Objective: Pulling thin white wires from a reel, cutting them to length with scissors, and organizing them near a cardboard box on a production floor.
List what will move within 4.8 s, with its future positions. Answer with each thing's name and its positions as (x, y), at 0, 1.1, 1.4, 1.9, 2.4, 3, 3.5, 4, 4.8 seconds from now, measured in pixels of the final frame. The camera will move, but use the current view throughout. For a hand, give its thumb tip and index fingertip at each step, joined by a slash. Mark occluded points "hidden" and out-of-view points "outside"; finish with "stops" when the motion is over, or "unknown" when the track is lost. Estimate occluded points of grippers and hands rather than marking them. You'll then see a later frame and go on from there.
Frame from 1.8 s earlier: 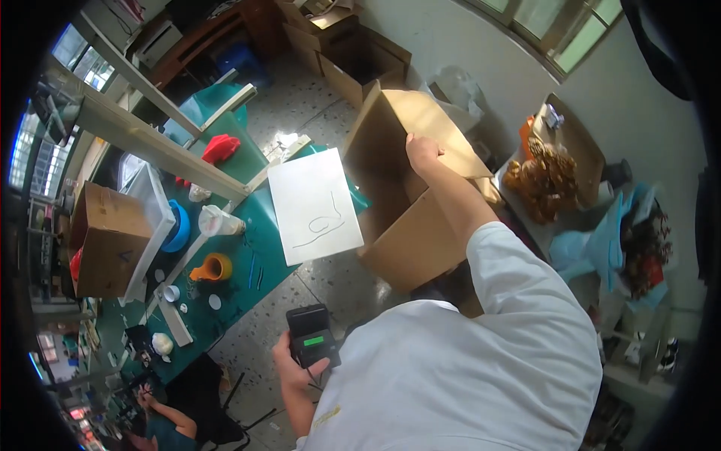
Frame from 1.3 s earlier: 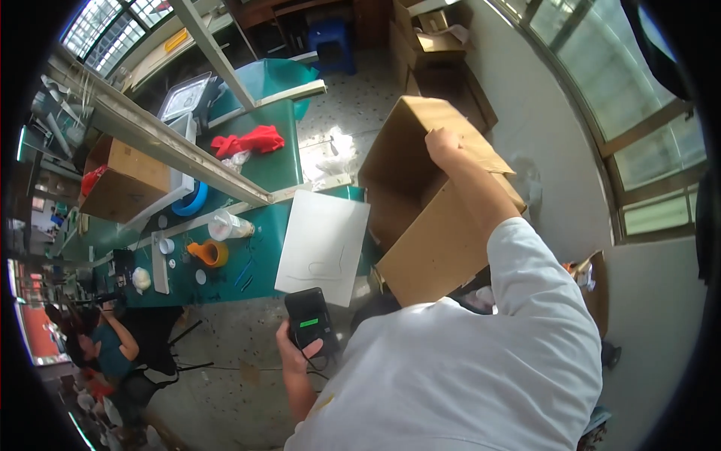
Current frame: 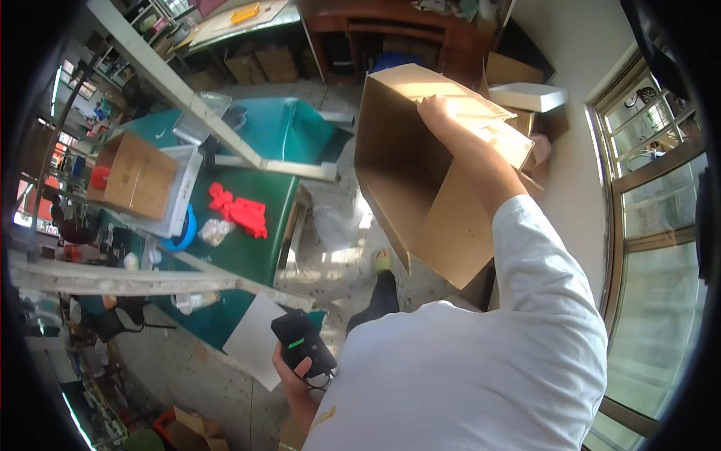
large empty cardboard box: (434, 180) (341, 33) (309, 35) (255, 36) (206, 43) (168, 62) (148, 84) (147, 108) (158, 144)
black phone with attached device: (303, 344) (343, 82) (319, 56) (268, 57) (223, 52) (169, 70) (153, 83) (150, 90) (163, 84)
left hand: (311, 361)/(286, 332) (353, 81)/(325, 87) (323, 51)/(311, 62) (267, 52)/(260, 65) (226, 47)/(217, 59) (170, 67)/(168, 74) (153, 80)/(153, 88) (148, 88)/(152, 95) (159, 82)/(166, 83)
right hand: (430, 114)/(428, 108) (323, 8)/(322, 10) (290, 11)/(287, 13) (234, 26)/(233, 28) (197, 29)/(197, 31) (166, 45)/(167, 45) (143, 74)/(143, 74) (137, 103)/(137, 104) (158, 127)/(157, 127)

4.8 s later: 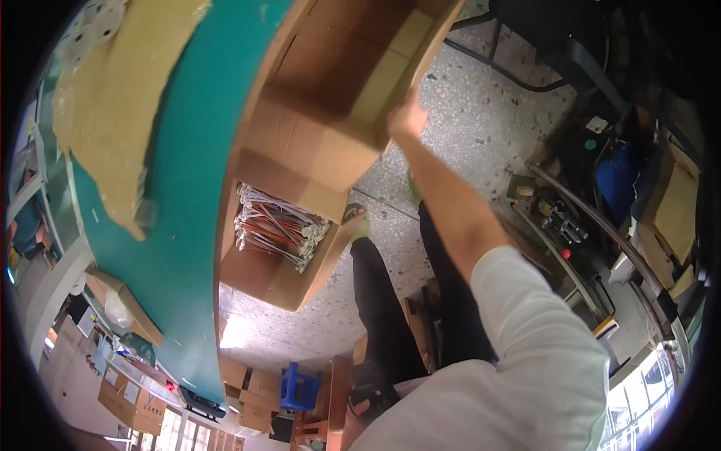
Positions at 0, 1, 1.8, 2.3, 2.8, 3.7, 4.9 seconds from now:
large empty cardboard box: (338, 85) (355, 110) (355, 134) (355, 122) (405, 139) stops
black phone with attached device: (370, 389) (352, 388) (356, 354) (369, 349) (345, 401) (478, 428) outside
left hand: (370, 405)/(373, 385) (345, 398)/(353, 380) (351, 366)/(352, 346) (364, 365)/(369, 341) (349, 414)/(333, 372) (497, 440)/(501, 403) outside/(588, 439)
right hand: (399, 107)/(412, 89) (385, 200)/(400, 190) (434, 75)/(414, 59) (439, 88)/(430, 59) (478, 347)/(490, 339) (529, 377)/(524, 374) (615, 397)/(615, 393)

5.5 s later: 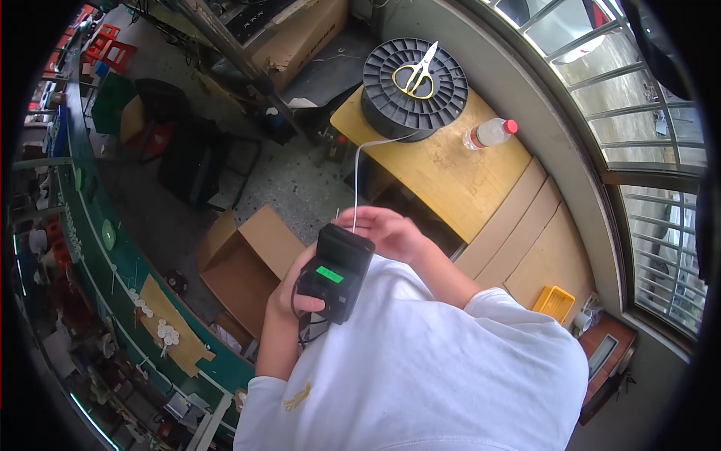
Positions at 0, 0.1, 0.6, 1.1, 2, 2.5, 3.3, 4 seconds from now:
black phone with attached device: (335, 274) (348, 289) (370, 286) (307, 256) (307, 274) (346, 281) (315, 253) (352, 283)
thin white wire: (356, 192) (386, 209) (435, 174) (352, 219) (340, 220) (368, 214) (344, 220) (379, 231)
yellow-handled scissors: (418, 72) (418, 72) (418, 72) (418, 72) (415, 89) (418, 80) stops
left hand: (318, 303)/(341, 243) (332, 319)/(353, 258) (357, 320)/(367, 256) (288, 282)/(305, 233) (285, 300)/(306, 255) (333, 315)/(353, 256) (300, 282)/(313, 229) (334, 286)/(364, 259)
right hand: (368, 231)/(342, 217) (406, 171)/(371, 160) (499, 59)/(491, 53) (354, 180)/(350, 179) (400, 60)/(408, 58) (400, 173)/(394, 187) (293, 106)/(294, 110) (400, 168)/(379, 181)

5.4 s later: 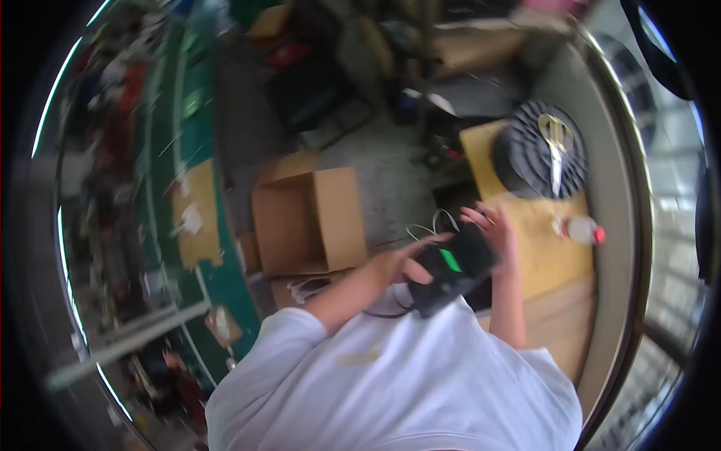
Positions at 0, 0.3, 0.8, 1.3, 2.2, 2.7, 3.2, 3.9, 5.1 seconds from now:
black phone with attached device: (451, 268) (445, 274) (481, 268) (469, 269) (444, 258) (502, 283) (529, 237) (456, 226) (522, 217)
thin white wire: (437, 225) (428, 213) (465, 215) (519, 221) (478, 244) (494, 246) (507, 199) (479, 247) (526, 99)
left hand: (409, 278)/(454, 242) (440, 280)/(464, 248) (481, 274)/(502, 251) (448, 281)/(484, 249) (416, 251)/(459, 241) (490, 288)/(515, 272) (523, 246)/(538, 229) (426, 212)/(470, 206) (521, 221)/(530, 203)
right hand: (497, 205)/(476, 202) (560, 183)/(550, 183) (575, 188)/(572, 188) (585, 165)/(579, 162) (475, 301)/(471, 302) (543, 197)/(538, 199) (558, 111)/(556, 109) (487, 289)/(480, 285) (547, 108)/(539, 106)

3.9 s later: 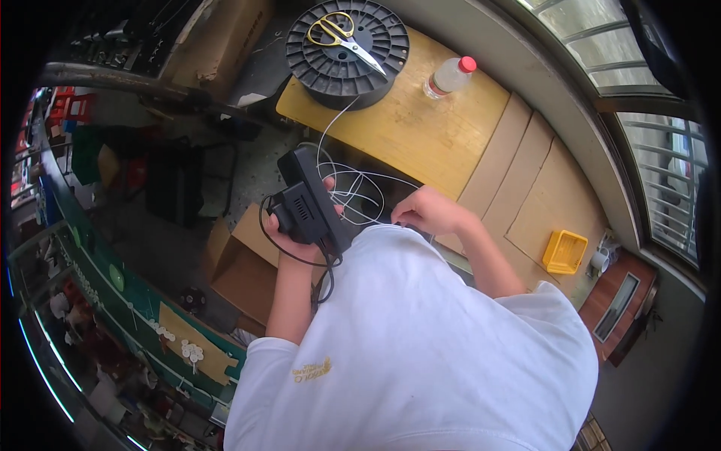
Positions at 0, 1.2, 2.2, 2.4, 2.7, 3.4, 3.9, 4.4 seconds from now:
black phone with attached device: (309, 203) (346, 143) (275, 274) (270, 278) (288, 248) (326, 216) (360, 240) (323, 237)
thin white wire: (355, 194) (268, 37) (305, 160) (278, 200) (262, 289) (283, 234) (315, 208) (349, 182)
left hand: (267, 221)/(310, 172) (341, 152)/(349, 121) (271, 288)/(268, 248) (262, 284)/(262, 255) (268, 251)/(277, 225) (308, 213)/(323, 195) (354, 278)/(347, 206) (311, 265)/(326, 213)
right hand: (407, 217)/(397, 219) (316, 13)/(308, 20) outside (228, 76)/(228, 85) (325, 206)/(332, 211) (367, 195)/(368, 198) (326, 154)/(323, 165) (414, 124)/(414, 136)

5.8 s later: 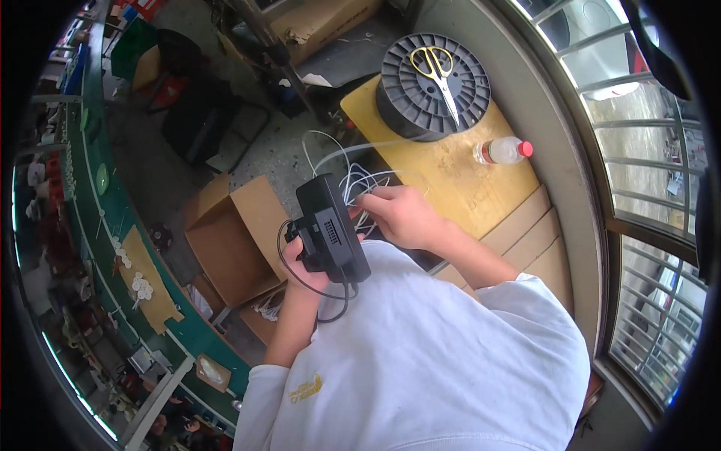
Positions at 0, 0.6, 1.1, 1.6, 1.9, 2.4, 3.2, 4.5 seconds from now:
black phone with attached device: (329, 230) (326, 232) (338, 238) (343, 239) (342, 234) (328, 235) (327, 236) (283, 273)
thin white wire: (355, 180) (376, 198) (389, 201) (378, 197) (381, 202) (359, 202) (359, 205) (309, 227)
yellow-handled scissors: (438, 79) (438, 79) (438, 80) (442, 95) (450, 116) (454, 201) (445, 179) (462, 191)
left hand: (296, 241)/(334, 199) (280, 239)/(323, 209) (310, 251)/(344, 221) (322, 246)/(349, 221) (324, 239)/(350, 219) (310, 233)/(333, 218) (309, 235)/(330, 220) (260, 286)/(283, 254)
right hand: (375, 215)/(362, 210) (427, 252)/(421, 249) (440, 61)/(424, 54) (464, 84)/(455, 77) (469, 124)/(473, 112) (446, 210)/(464, 216) (443, 183)/(449, 201) (463, 209)/(470, 207)

